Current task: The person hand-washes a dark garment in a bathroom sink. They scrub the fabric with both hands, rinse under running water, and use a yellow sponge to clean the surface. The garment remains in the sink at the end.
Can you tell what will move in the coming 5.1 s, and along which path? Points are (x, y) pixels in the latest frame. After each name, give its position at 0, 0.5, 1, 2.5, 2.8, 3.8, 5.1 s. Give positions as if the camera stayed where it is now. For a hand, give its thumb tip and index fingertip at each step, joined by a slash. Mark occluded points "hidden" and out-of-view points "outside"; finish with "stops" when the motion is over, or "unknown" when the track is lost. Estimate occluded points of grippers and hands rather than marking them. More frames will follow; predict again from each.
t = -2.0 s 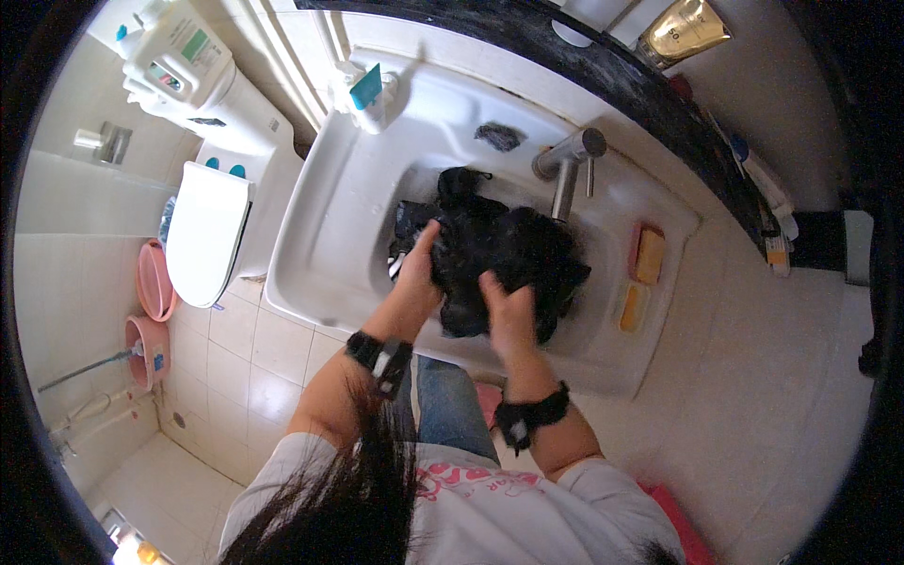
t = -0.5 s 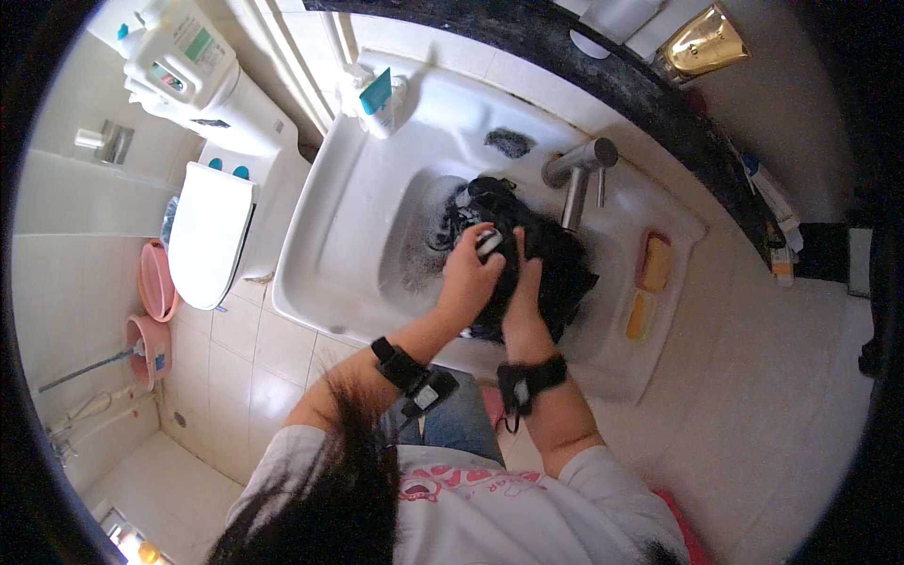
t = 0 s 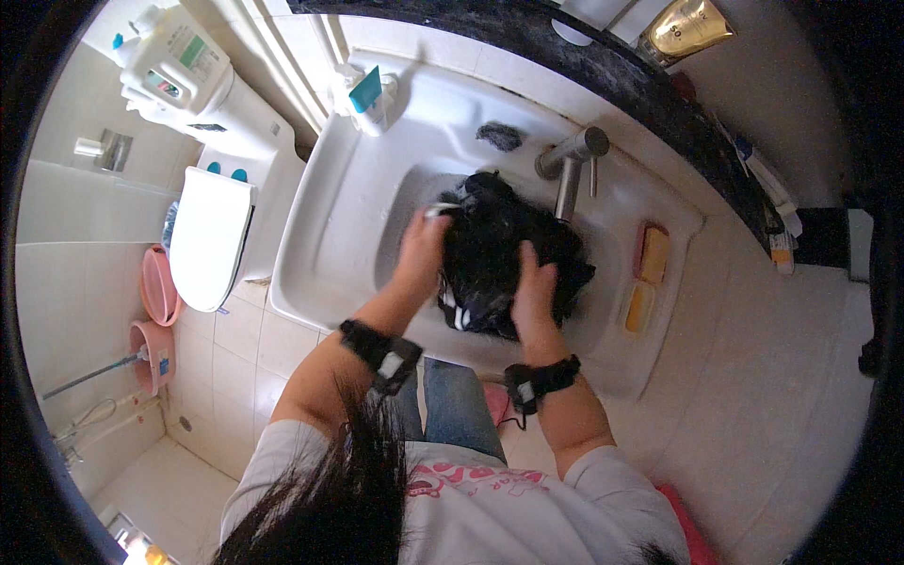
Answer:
black garment with white trim and lettering: (504, 257) (488, 266) (515, 256) (514, 254) (514, 257) (516, 252) (513, 266)
left hand: (450, 230)/(447, 219) (400, 269)/(413, 262) (485, 269)/(464, 240) (492, 252)/(465, 222) (482, 251)/(464, 229) (508, 251)/(482, 240) (489, 244)/(473, 245)
right hand: (519, 251)/(519, 256) (538, 288)/(536, 284) (491, 253)/(494, 257) (506, 245)/(491, 250) (490, 256)/(499, 254) (502, 244)/(502, 246) (498, 240)/(487, 249)

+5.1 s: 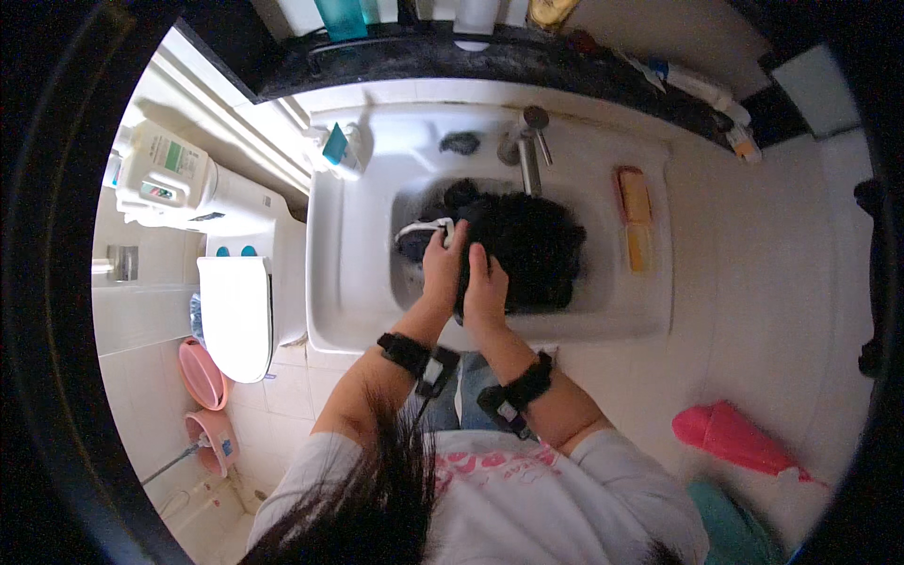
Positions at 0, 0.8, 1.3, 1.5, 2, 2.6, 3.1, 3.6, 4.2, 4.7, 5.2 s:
black garment with white trim and lettering: (506, 247) (478, 253) (489, 259) (499, 255) (525, 239) (523, 260) (533, 237) (540, 220) (531, 254) (522, 250) (509, 240)
left hand: (477, 236)/(466, 241) (427, 294)/(412, 277) (479, 283)/(498, 253) (477, 258)/(500, 224) (418, 237)/(437, 213) (500, 246)/(501, 210) (461, 216)/(466, 208) (570, 254)/(562, 273) (481, 231)/(476, 210) (520, 253)/(505, 214) (423, 234)/(448, 202)
right hand: (484, 230)/(481, 242) (531, 230)/(537, 226) (544, 273)/(552, 233) (547, 275)/(532, 220) (610, 199)/(608, 182) (569, 221)/(542, 199) (597, 214)/(592, 202) (627, 132)/(590, 138) (595, 192)/(575, 198) (566, 222)/(555, 210) (568, 184)/(552, 176)

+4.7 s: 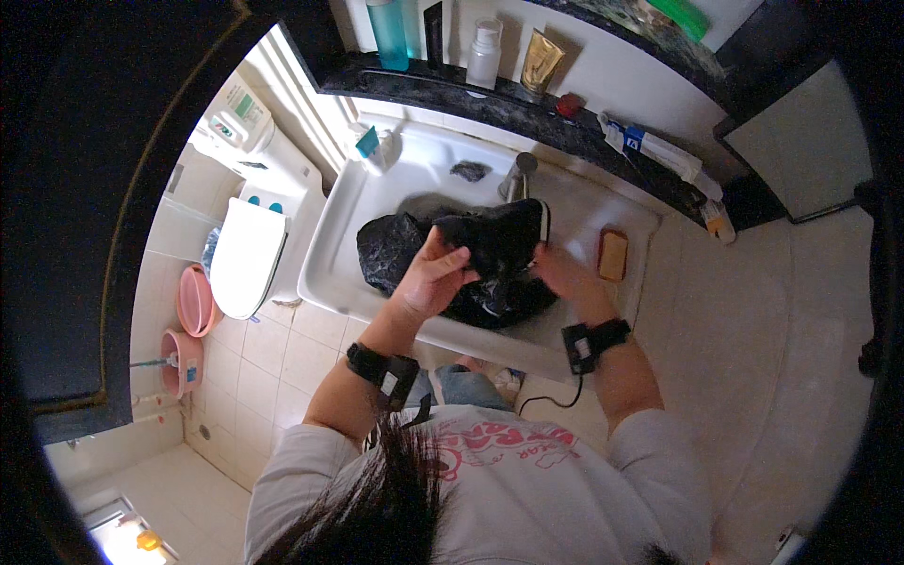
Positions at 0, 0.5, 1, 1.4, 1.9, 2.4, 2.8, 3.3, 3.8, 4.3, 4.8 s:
black garment with white trim and lettering: (473, 257) (471, 251) (472, 256) (478, 255) (471, 265) (474, 262) (469, 259) (431, 257) (407, 258) (401, 253) (435, 254)
large yellow soap bar: (612, 256) (612, 256) (612, 256) (612, 256) (612, 256) (615, 245) (625, 257) (498, 213) (455, 212) (455, 190) (484, 202)
left hand: (461, 252)/(462, 222) (398, 218)/(428, 205) (465, 237)/(479, 223) (469, 236)/(478, 231) (461, 258)/(478, 255) (429, 269)/(443, 257) (426, 257)/(442, 248) (467, 224)/(493, 222) (446, 215)/(478, 212) (443, 211)/(472, 208) (454, 189)/(483, 185)
right hand: (521, 249)/(519, 240) (530, 219)/(523, 211) (523, 242)/(513, 241) (527, 251)/(525, 238) (548, 255)/(556, 244) (597, 253)/(623, 240) (620, 245)/(636, 236) (484, 235)/(502, 200) (458, 219)/(477, 193) (452, 212)/(467, 182) (481, 209)/(501, 172)

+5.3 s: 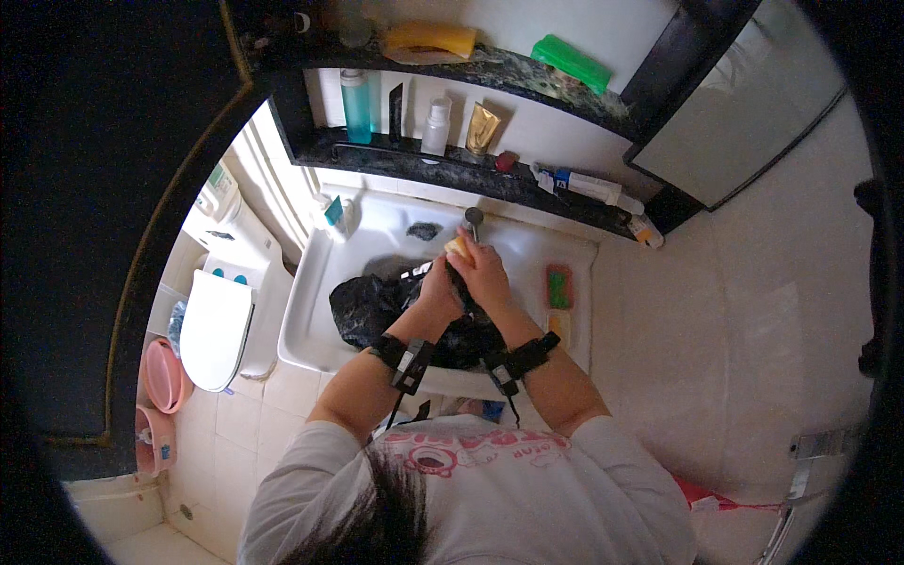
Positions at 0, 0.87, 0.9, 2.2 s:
large yellow soap bar: (459, 250) (503, 264) (504, 264) (468, 248)
right hand: (446, 266)/(458, 232) (539, 251)/(516, 233) (540, 250)/(518, 232) (454, 252)/(470, 231)

